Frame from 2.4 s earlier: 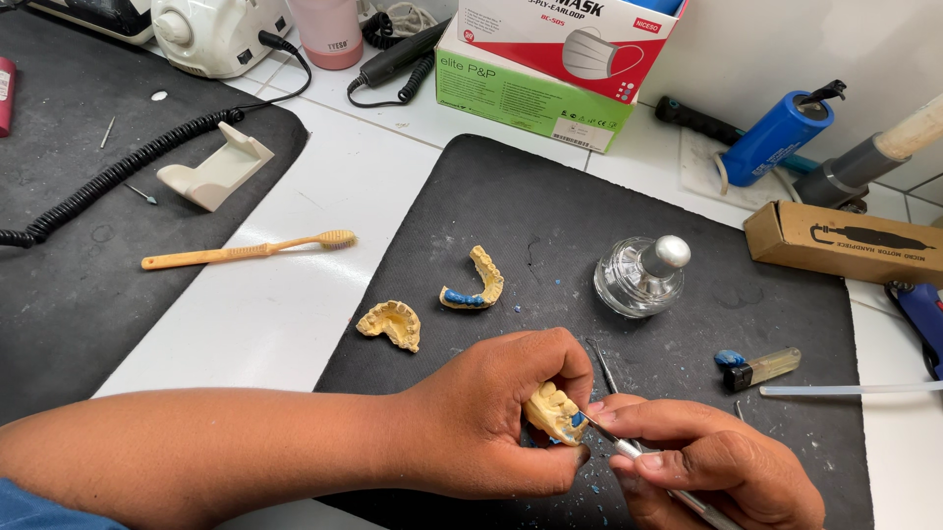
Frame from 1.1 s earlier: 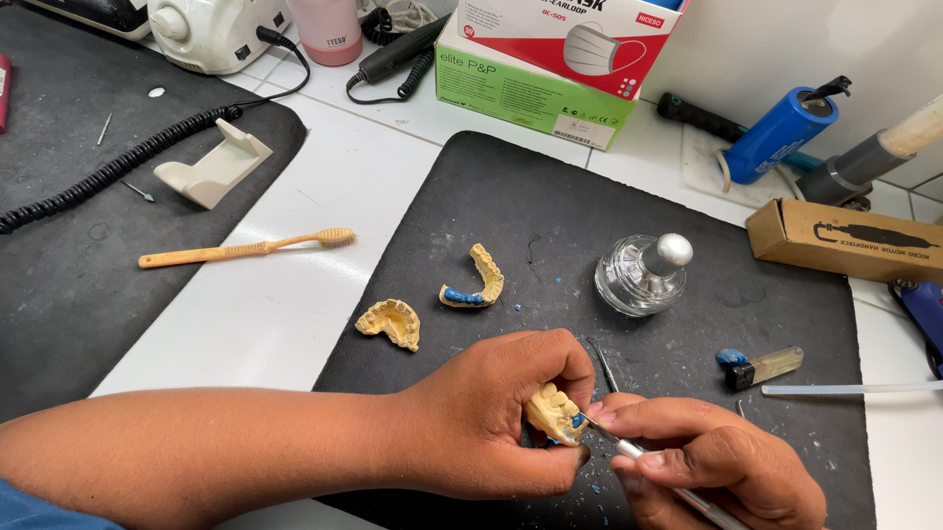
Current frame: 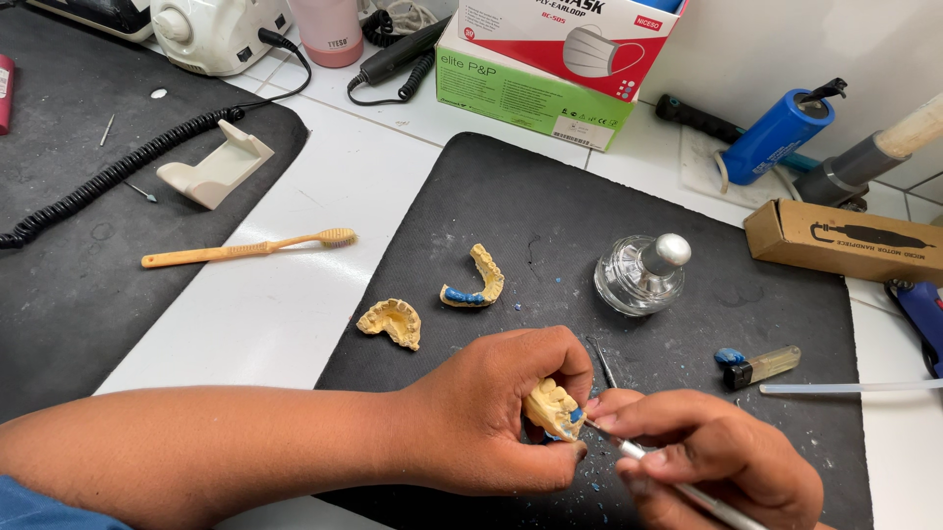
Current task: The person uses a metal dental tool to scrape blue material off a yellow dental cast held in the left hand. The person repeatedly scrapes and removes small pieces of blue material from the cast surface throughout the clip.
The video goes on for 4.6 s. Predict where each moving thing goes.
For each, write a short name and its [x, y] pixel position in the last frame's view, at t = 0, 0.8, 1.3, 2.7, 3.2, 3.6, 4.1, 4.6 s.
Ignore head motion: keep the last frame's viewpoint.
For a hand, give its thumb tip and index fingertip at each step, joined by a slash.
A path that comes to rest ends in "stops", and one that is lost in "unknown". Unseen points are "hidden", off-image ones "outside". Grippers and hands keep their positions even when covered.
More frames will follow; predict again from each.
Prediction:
yellow dental cast with a single blue wax tooth: [554, 411] [549, 409] [545, 396] stops
silver metal carving knife: [681, 481] [664, 450] [669, 458] [681, 464] [668, 484] stops
left hand: [575, 457]/[567, 402] [571, 464]/[629, 370] [569, 454]/[617, 362] [582, 441]/[591, 370] [577, 432]/[581, 381] [575, 434]/[578, 386] [570, 432]/[576, 383] [570, 428]/[574, 384]
right hand: [626, 462]/[654, 468] [619, 419]/[635, 409] [621, 424]/[636, 418] [635, 445]/[657, 431] [614, 458]/[646, 465] [609, 456]/[645, 465] [609, 472]/[639, 467] [607, 464]/[632, 456]

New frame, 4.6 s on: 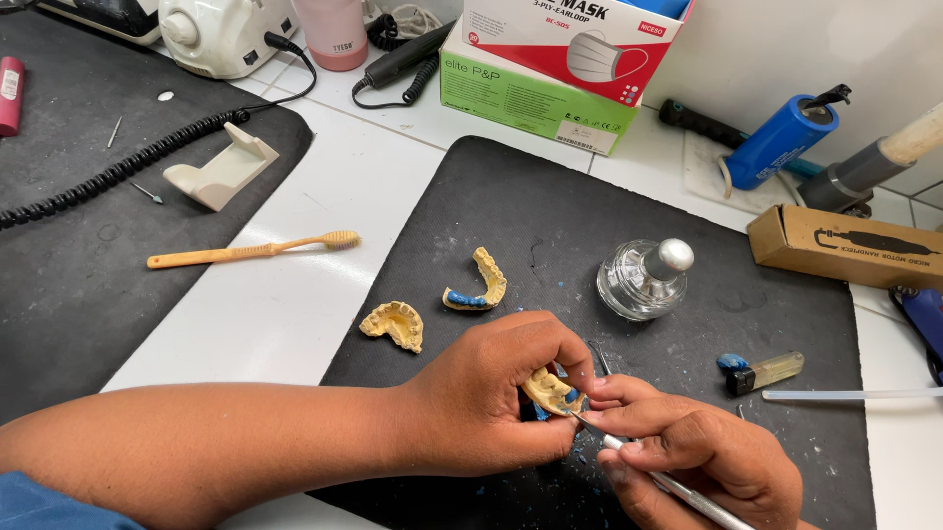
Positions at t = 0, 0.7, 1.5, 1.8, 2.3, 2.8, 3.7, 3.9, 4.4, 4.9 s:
yellow dental cast with a single blue wax tooth: [553, 393] [552, 391] [552, 387] [555, 385] [551, 385] [549, 383] [546, 370] [545, 370] [546, 382] [546, 387]
silver metal carving knife: [666, 480] [666, 474] [663, 477] [660, 474] [653, 469] [656, 468] [716, 453] [680, 469] [695, 500] [691, 499]
left hand: [571, 425]/[575, 383] [583, 431]/[581, 384] [581, 429]/[580, 378] [579, 431]/[578, 372] [568, 425]/[581, 372] [572, 427]/[576, 372] [567, 406]/[602, 312] [569, 408]/[599, 329] [571, 424]/[599, 358] [568, 422]/[600, 368]
right hand: [608, 462]/[632, 454] [604, 458]/[626, 453] [601, 456]/[628, 453] [599, 451]/[624, 450] [599, 452]/[618, 448] [605, 451]/[620, 445] [652, 405]/[675, 392] [620, 436]/[645, 424] [603, 447]/[630, 446] [595, 449]/[620, 446]

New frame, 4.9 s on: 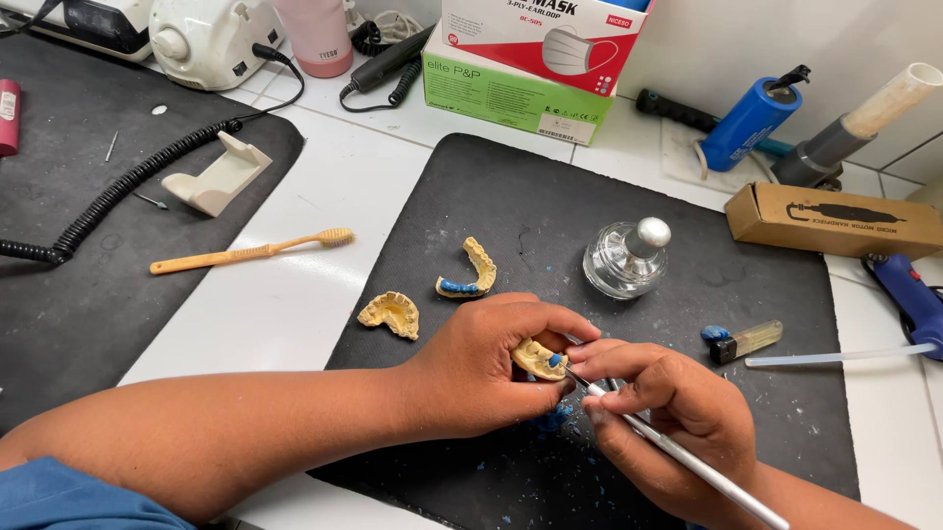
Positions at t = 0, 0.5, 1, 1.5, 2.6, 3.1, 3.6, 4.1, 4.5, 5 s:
yellow dental cast with a single blue wax tooth: [539, 359] [537, 349] [552, 344] [551, 352] [535, 339] [536, 355] stops
silver metal carving knife: [676, 450] [700, 411] [697, 396] [692, 313] [730, 410] [671, 426] [648, 437] stops
left hand: [561, 389]/[588, 338] [560, 383]/[570, 315] [559, 379]/[582, 322] [554, 380]/[595, 318] [562, 376]/[588, 308] [562, 372]/[575, 332] [563, 375]/[576, 325] [565, 368]/[572, 325] stops
right hand: [588, 414]/[610, 408] [627, 383]/[640, 371] [634, 365]/[627, 345] [645, 343]/[653, 369] [649, 396]/[665, 364] [594, 403]/[611, 388] [574, 400]/[588, 392] [571, 394]/[587, 388] stops

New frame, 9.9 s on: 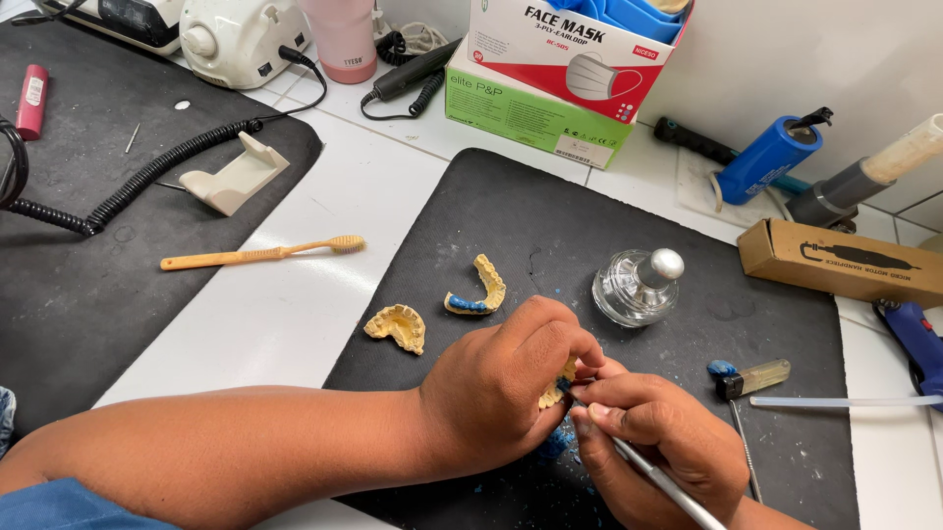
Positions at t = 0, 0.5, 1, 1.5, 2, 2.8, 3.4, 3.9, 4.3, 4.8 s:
yellow dental cast with a single blue wax tooth: [556, 383] [557, 378] [563, 374] [553, 348] [553, 346] [552, 370] [552, 371] [551, 370] [548, 357] [546, 358]
silver metal carving knife: [653, 471] [678, 458] [650, 456] [635, 448] [683, 478] [697, 437] [687, 436] [688, 437] [700, 409] [683, 443]
left hand: [582, 394]/[587, 353] [570, 401]/[592, 344] [545, 388]/[597, 307] [541, 380]/[587, 305] [551, 383]/[587, 304] [560, 402]/[576, 333] [555, 403]/[573, 334] [553, 401]/[573, 334] [554, 393]/[571, 320] [544, 365]/[600, 309]
right hand: [574, 412]/[599, 420] [591, 403]/[614, 403] [620, 408]/[580, 360] [621, 393]/[577, 346] [640, 413]/[641, 368] [622, 407]/[627, 392] [611, 407]/[620, 394] [612, 410]/[614, 397] [629, 385]/[633, 377] [625, 412]/[623, 382]

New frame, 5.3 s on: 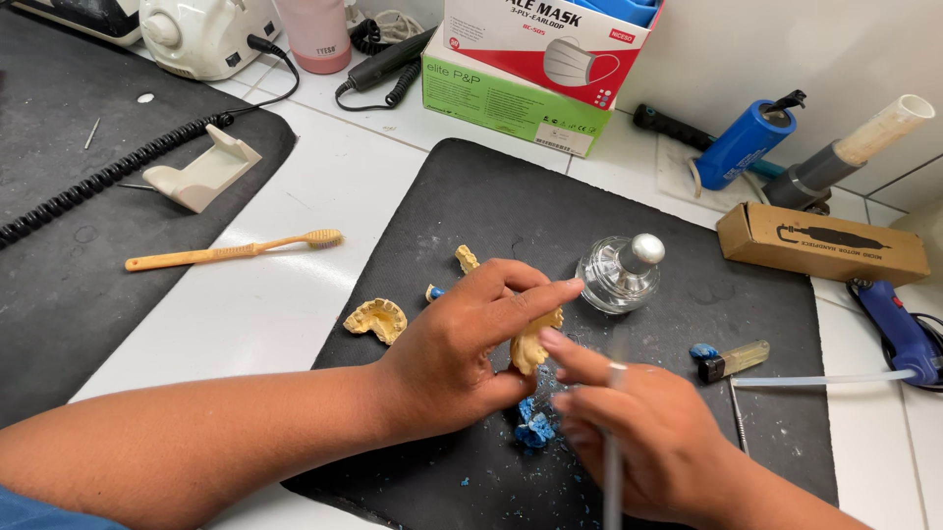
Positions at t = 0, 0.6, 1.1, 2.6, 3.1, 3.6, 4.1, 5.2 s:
yellow dental cast with a single blue wax tooth: [533, 340] [535, 338] [542, 355] [552, 349] [550, 361] [557, 370] [558, 381] [561, 383]
silver metal carving knife: [613, 449] [606, 445] [695, 432] [681, 440] [655, 456] [640, 454] stops
left hand: [525, 372]/[577, 286] [532, 375]/[577, 285] [558, 391]/[568, 318] [561, 372]/[591, 308] [548, 385]/[595, 327] [559, 388]/[603, 329] [562, 396]/[600, 336] [563, 397]/[600, 342]
right hand: [576, 422]/[579, 398] [570, 432]/[579, 401] [653, 395]/[657, 364] [617, 396]/[634, 381] [597, 420]/[616, 403] [596, 425]/[613, 411] stops

